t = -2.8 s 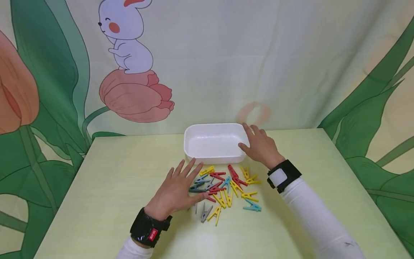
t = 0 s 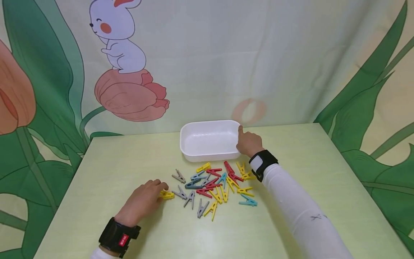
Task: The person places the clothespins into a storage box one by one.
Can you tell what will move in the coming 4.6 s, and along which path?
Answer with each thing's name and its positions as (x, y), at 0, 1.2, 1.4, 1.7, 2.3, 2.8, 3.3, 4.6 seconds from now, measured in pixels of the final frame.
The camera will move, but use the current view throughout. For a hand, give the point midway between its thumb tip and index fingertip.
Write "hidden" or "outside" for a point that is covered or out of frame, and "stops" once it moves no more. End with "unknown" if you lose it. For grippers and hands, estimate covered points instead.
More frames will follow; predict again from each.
yellow clothespin: (167, 195) (181, 146) (186, 136) (191, 131) (199, 128) (207, 150) stops
left hand: (165, 188) (178, 145) (182, 136) (188, 132) (196, 129) (201, 129) (199, 129) (187, 181)

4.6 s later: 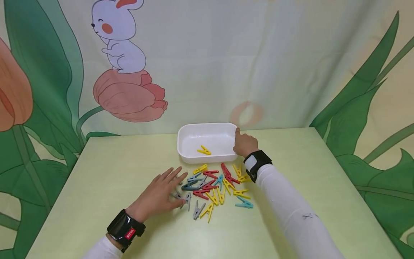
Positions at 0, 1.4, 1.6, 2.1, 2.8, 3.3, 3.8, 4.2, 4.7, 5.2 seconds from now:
gray clothespin: (177, 195) (176, 205) (176, 205) (175, 190) (183, 161) (188, 140) (195, 126) (200, 124) (201, 128) (198, 133)
left hand: (185, 180) (175, 196) (175, 197) (175, 184) (181, 158) (185, 140) (191, 127) (196, 125) (198, 128) (198, 128)

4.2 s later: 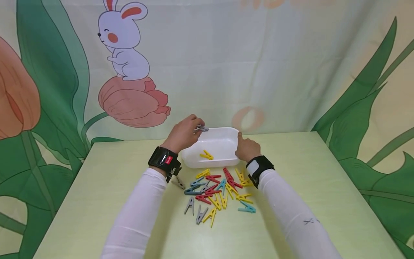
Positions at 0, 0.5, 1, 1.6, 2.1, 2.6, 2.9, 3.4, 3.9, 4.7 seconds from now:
gray clothespin: (202, 129) (203, 133) (201, 138) (198, 144) stops
left hand: (199, 130) (200, 132) (201, 133) (199, 134) (194, 146) (189, 163) (188, 169) (183, 177) (181, 182) (177, 178)

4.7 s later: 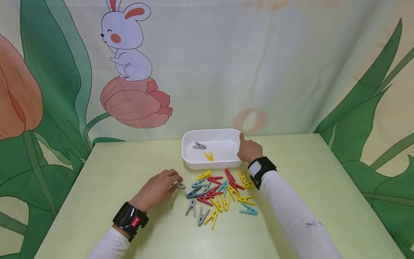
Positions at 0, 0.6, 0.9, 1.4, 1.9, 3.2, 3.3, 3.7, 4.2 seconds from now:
brownish-gray clothespin: (180, 186) (185, 166) (188, 155) (193, 136) (197, 127) (207, 152) stops
left hand: (179, 179) (183, 162) (185, 153) (189, 136) (193, 127) (201, 135) (201, 135) (199, 140) (199, 153)

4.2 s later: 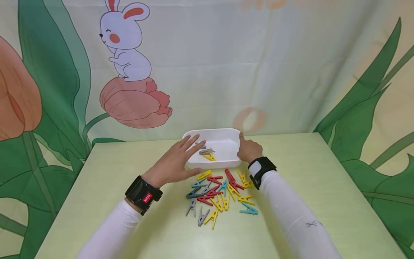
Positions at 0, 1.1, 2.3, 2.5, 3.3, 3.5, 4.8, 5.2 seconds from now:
gray clothespin: (191, 208) (191, 208) (193, 204) (193, 204) (193, 207) (193, 202) (198, 147) (197, 135)
left hand: (199, 153) (199, 198) (195, 204) (194, 203) (194, 202) (192, 197) (198, 146) (198, 136)

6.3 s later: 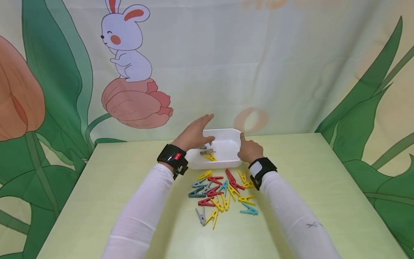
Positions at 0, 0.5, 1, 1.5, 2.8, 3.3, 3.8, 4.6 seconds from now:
gray clothespin: (202, 217) (202, 217) (202, 217) (202, 217) (202, 217) (201, 223) (198, 224) (198, 205)
left hand: (209, 127) (209, 131) (201, 145) (200, 170) (200, 214) (199, 212) (198, 211) (195, 195)

